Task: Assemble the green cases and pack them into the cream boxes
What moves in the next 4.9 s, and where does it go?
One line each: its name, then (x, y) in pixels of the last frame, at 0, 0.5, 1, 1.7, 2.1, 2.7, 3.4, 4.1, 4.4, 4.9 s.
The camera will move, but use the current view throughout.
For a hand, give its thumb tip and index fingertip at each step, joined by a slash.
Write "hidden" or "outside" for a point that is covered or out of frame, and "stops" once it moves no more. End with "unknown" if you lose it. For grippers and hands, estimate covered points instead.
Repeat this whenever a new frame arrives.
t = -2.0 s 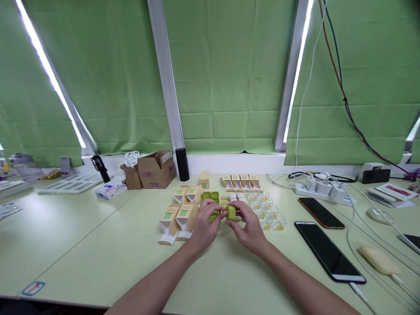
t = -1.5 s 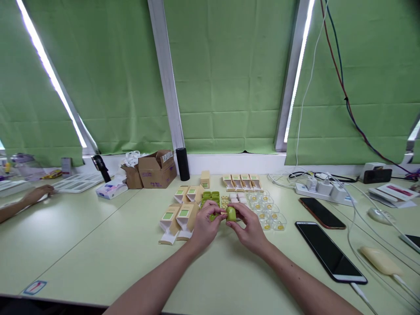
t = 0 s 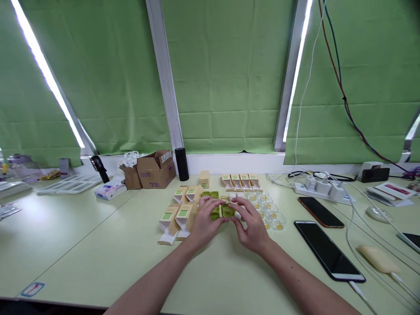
green case lid: (228, 211) (229, 215) (229, 214) (229, 213) (228, 213) (227, 212) (214, 200) (207, 199) (204, 201) (208, 196)
left hand: (228, 217)/(226, 204) (230, 220)/(229, 207) (230, 220)/(231, 208) (229, 218)/(229, 206) (227, 218)/(228, 206) (227, 218)/(228, 205) (214, 205)/(212, 195) (210, 200)/(207, 194) (207, 199)/(205, 198) (205, 196)/(207, 199)
right hand: (236, 217)/(228, 206) (236, 214)/(228, 213) (237, 212)/(231, 216) (236, 212)/(231, 218) (236, 212)/(231, 218) (235, 212)/(231, 217) (235, 212)/(231, 216) (226, 211)/(224, 213) (229, 209)/(226, 212) (226, 238)/(225, 242)

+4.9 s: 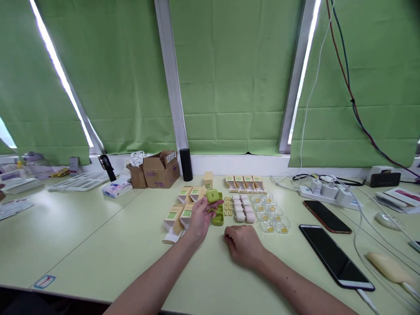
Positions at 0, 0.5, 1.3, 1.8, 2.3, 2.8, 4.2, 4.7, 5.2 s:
green case lid: (212, 196) (206, 182) (207, 217) (208, 220) (208, 220) (208, 219) (206, 219) (206, 219) hidden
cream cardboard box: (208, 181) (208, 181) (208, 181) (208, 181) (208, 181) (208, 181) (209, 177) (216, 174) (236, 229)
left hand: (209, 196)/(211, 199) (205, 188)/(204, 190) (202, 216)/(206, 223) (203, 220)/(206, 229) (205, 220)/(208, 228) (204, 223)/(208, 223) (215, 180)/(204, 175) (218, 177)/(212, 169) (232, 237)/(232, 216)
right hand: (229, 239)/(228, 243) (229, 239)/(226, 241) (228, 239)/(222, 234) (227, 240)/(221, 233) (227, 240)/(220, 230) (227, 240)/(219, 228) (226, 241)/(220, 235) (229, 232)/(224, 227) (251, 203)/(247, 206)

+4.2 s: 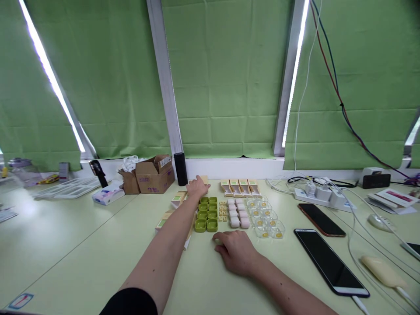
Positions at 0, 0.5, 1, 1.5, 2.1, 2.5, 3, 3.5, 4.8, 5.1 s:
cream cardboard box: (204, 182) (211, 179) (230, 236) (229, 238) (227, 235) (227, 234) (228, 226) stops
left hand: (210, 185)/(199, 179) (213, 181)/(207, 174) (226, 244)/(226, 223) (218, 236)/(222, 217) (215, 239)/(223, 220) (233, 251)/(221, 228) (226, 238)/(223, 218) (220, 232)/(226, 221) (217, 234)/(226, 224) (217, 236)/(225, 213)
right hand: (220, 249)/(215, 242) (224, 239)/(218, 234) (245, 209)/(242, 212) (242, 217)/(238, 220) (242, 217)/(238, 219) (243, 215)/(239, 216) (242, 219)/(239, 213) (233, 233)/(232, 215) (249, 218)/(244, 205) (250, 228)/(234, 224)

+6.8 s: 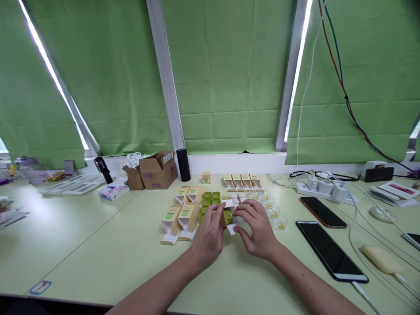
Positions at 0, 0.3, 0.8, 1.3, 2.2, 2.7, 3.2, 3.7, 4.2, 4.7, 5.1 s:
cream cardboard box: (226, 217) (229, 219) (228, 216) (221, 210) (209, 198) (217, 203) (222, 198) (227, 197) stops
green case with clear base: (228, 217) (233, 219) (235, 216) (244, 210) (235, 234) stops
left hand: (218, 226)/(224, 203) (221, 228)/(230, 206) (222, 226)/(228, 204) (216, 220)/(220, 198) (205, 200)/(202, 193) (211, 203)/(214, 199) (216, 196)/(213, 189) (227, 208)/(223, 189) (226, 210)/(223, 191) (224, 216)/(222, 192) (228, 210)/(219, 194)
right hand: (238, 226)/(233, 217) (236, 218)/(234, 218) (242, 212)/(241, 217) (251, 205)/(247, 205) (236, 225)/(236, 229) (235, 215)/(233, 213) (227, 200)/(226, 201) (232, 199)/(229, 199) (230, 204)/(228, 200) (229, 204)/(228, 201) (232, 201)/(230, 200)

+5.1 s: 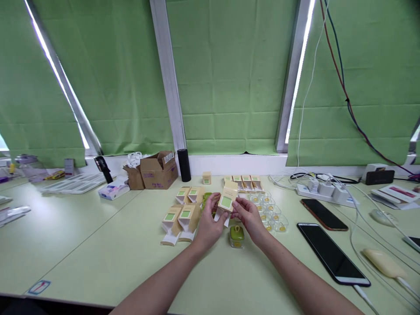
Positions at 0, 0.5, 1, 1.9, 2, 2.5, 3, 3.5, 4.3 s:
cream cardboard box: (228, 199) (227, 199) (228, 199) (231, 201) (230, 202) (230, 204) (229, 194) (228, 201) (215, 177)
left hand: (229, 211)/(220, 194) (226, 209)/(221, 198) (222, 207)/(220, 196) (224, 208)/(218, 196) (224, 210)/(219, 196) (226, 206)/(223, 203) (219, 202)/(216, 200) (217, 208)/(216, 205) (214, 174)/(211, 179)
right hand: (233, 202)/(231, 201) (233, 201)/(236, 201) (233, 200)/(236, 200) (232, 199)/(228, 205) (232, 200)/(228, 204) (232, 202)/(229, 203) (229, 205)/(232, 195) (245, 218)/(239, 207) (242, 219)/(236, 209)

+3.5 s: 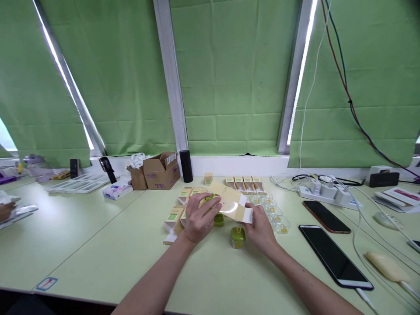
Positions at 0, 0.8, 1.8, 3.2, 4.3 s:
cream cardboard box: (229, 202) (217, 178) (220, 184) stops
green case with clear base: (238, 237) (238, 237) (238, 237) (237, 233) (234, 216)
left hand: (219, 208)/(218, 206) (215, 175)/(213, 180) (219, 183)/(215, 181) (237, 243)/(240, 225) (226, 209)/(229, 210)
right hand: (246, 219)/(241, 208) (243, 220)/(237, 210) (243, 221)/(237, 211) (246, 211)/(242, 209) (241, 213)/(236, 216)

